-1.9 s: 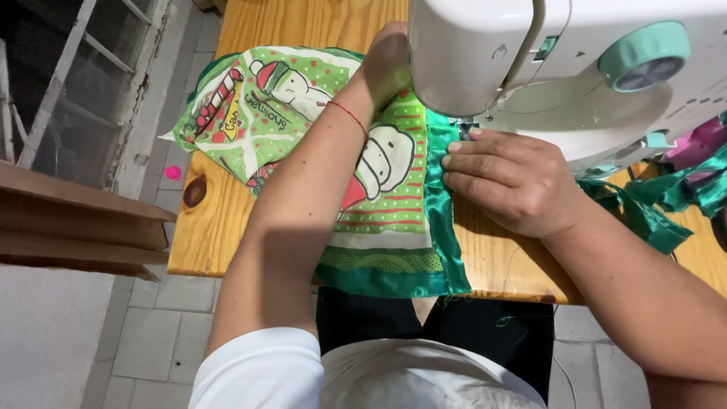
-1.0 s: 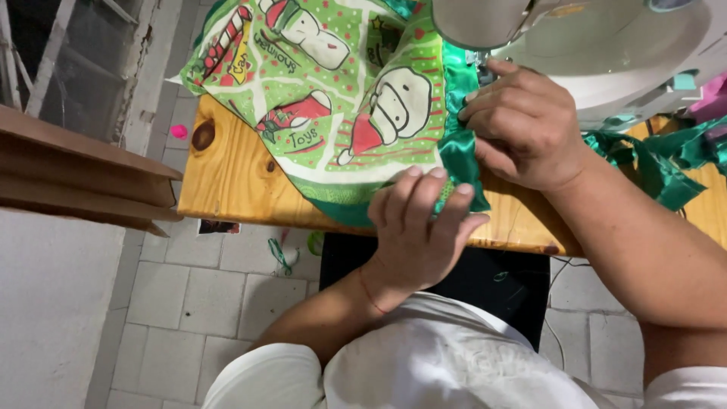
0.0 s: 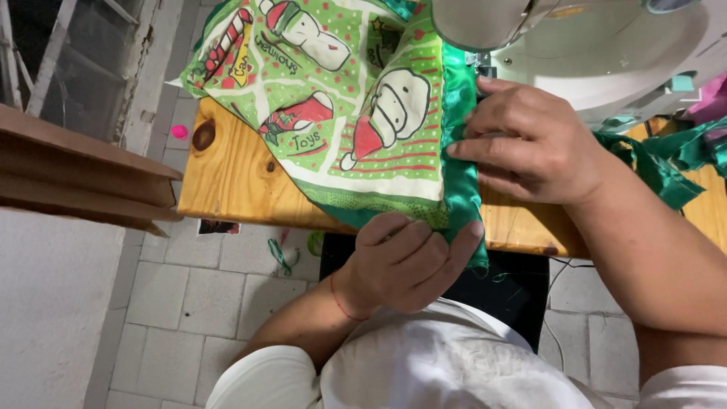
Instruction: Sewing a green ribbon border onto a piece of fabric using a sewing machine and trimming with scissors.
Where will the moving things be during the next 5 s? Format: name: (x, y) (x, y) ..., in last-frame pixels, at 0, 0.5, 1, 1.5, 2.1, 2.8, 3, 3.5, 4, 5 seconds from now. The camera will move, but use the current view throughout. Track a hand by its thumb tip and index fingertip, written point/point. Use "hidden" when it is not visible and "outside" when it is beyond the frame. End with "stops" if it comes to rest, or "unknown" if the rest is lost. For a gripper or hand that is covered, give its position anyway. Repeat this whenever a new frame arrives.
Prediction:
left hand: (469, 232)/(477, 229) (470, 224)/(481, 229) (429, 229)/(442, 224) (436, 240)/(445, 219) (448, 198)/(451, 178) (426, 168)/(433, 152) (456, 185)/(438, 162) (440, 199)/(452, 183) (435, 206)/(452, 183) (454, 221)/(447, 192)
right hand: (469, 174)/(451, 151) (497, 183)/(462, 169) (488, 177)/(478, 168) (471, 170)/(470, 166) (486, 170)/(471, 163) (473, 159)/(456, 152) (479, 165)/(456, 155) (481, 157)/(463, 141) (477, 159)/(471, 151) (468, 135)/(470, 132)

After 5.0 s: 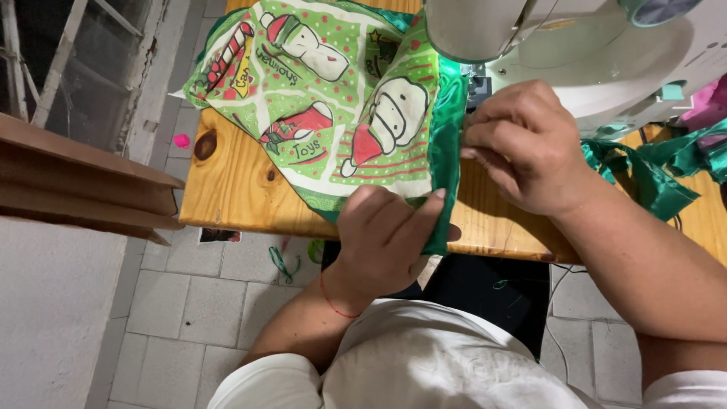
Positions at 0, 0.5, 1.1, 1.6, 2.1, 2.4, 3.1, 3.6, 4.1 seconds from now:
left hand: (451, 227)/(443, 198) (425, 218)/(418, 198) (368, 181)/(358, 217) (311, 145)/(335, 124) (328, 150)/(355, 132) (389, 200)/(387, 190) (447, 231)/(469, 223) (461, 233)/(471, 231) (451, 230)/(470, 223)
right hand: (464, 142)/(465, 139) (457, 129)/(466, 118) (480, 104)/(481, 97) (479, 101)/(478, 97) (473, 104)/(475, 100) (479, 102)/(480, 96) (472, 112)/(474, 89) (468, 129)/(448, 125) (471, 140)/(446, 134)

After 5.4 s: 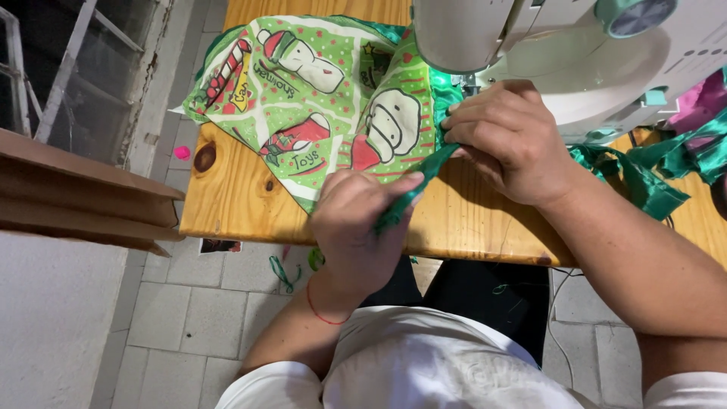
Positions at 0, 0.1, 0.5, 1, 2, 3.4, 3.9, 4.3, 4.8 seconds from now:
left hand: (413, 195)/(418, 178) (421, 214)/(436, 192) (458, 210)/(464, 213) (454, 221)/(456, 215) (391, 174)/(437, 128) (457, 211)/(462, 214) (427, 222)/(448, 207) (415, 221)/(446, 204) (448, 222)/(452, 218)
right hand: (455, 144)/(450, 134) (456, 150)/(449, 138) (466, 173)/(453, 164) (444, 129)/(443, 118) (476, 97)/(441, 88) (458, 136)/(446, 122) (457, 120)/(455, 95) (452, 129)/(446, 109) (457, 141)/(444, 120)

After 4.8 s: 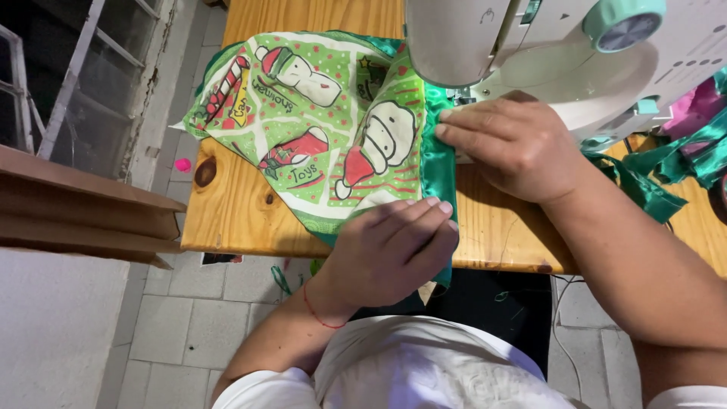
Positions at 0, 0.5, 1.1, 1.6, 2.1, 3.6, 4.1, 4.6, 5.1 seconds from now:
left hand: (446, 233)/(449, 229) (448, 227)/(451, 226) (445, 239)/(456, 222) (389, 100)/(414, 97) (431, 51)/(436, 58) (419, 43)/(410, 44) (416, 41)/(420, 45) (418, 46)/(433, 41) (409, 43)/(425, 39)
right hand: (453, 151)/(439, 131) (454, 145)/(442, 131) (453, 155)/(442, 150) (462, 151)/(446, 149) (453, 154)/(439, 148) (455, 145)/(439, 139) (453, 138)/(440, 130) (451, 132)/(441, 124) (452, 130)/(439, 121)

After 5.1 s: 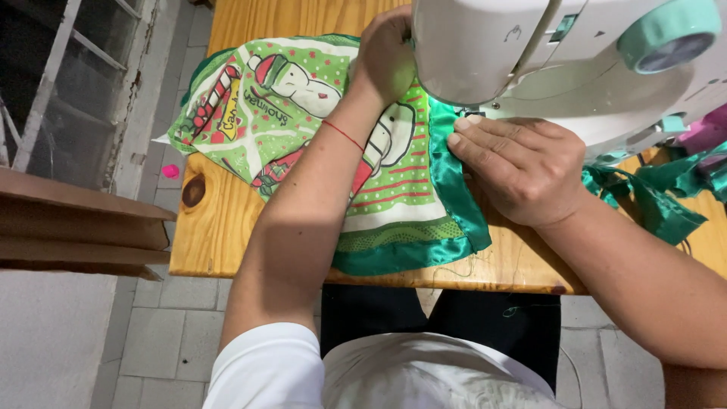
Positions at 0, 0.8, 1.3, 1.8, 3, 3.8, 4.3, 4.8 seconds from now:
left hand: (411, 53)/(428, 49) (439, 65)/(428, 72) (416, 61)/(421, 63) (422, 50)/(411, 56) (423, 36)/(408, 49) (471, 236)/(481, 217) (488, 244)/(473, 214) (423, 202)/(422, 188)
right hand: (463, 151)/(449, 140) (468, 156)/(458, 157) (467, 149)/(459, 153) (468, 147)/(459, 147) (472, 137)/(462, 132) (478, 196)/(457, 140) (480, 153)/(460, 138) (444, 171)/(460, 139)

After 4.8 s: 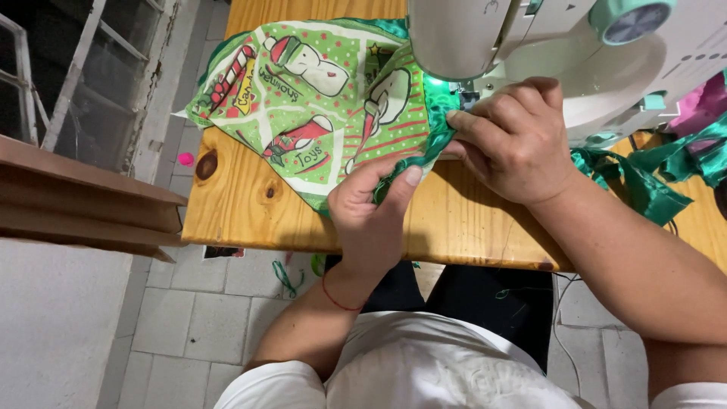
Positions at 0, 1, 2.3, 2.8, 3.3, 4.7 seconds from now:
green Christmas-print fabric with satin ribbon border: (337, 118) (338, 118) (332, 107) (328, 104) stops
left hand: (413, 170)/(414, 158) (423, 183)/(432, 165) (411, 65)/(417, 63) (419, 46)/(407, 38) (417, 37)/(405, 33) (421, 31)/(409, 28)
right hand: (437, 144)/(452, 114) (454, 177)/(445, 175) (446, 180)/(436, 172) (445, 170)/(436, 167) (451, 166)/(439, 161) (452, 162)/(437, 153)

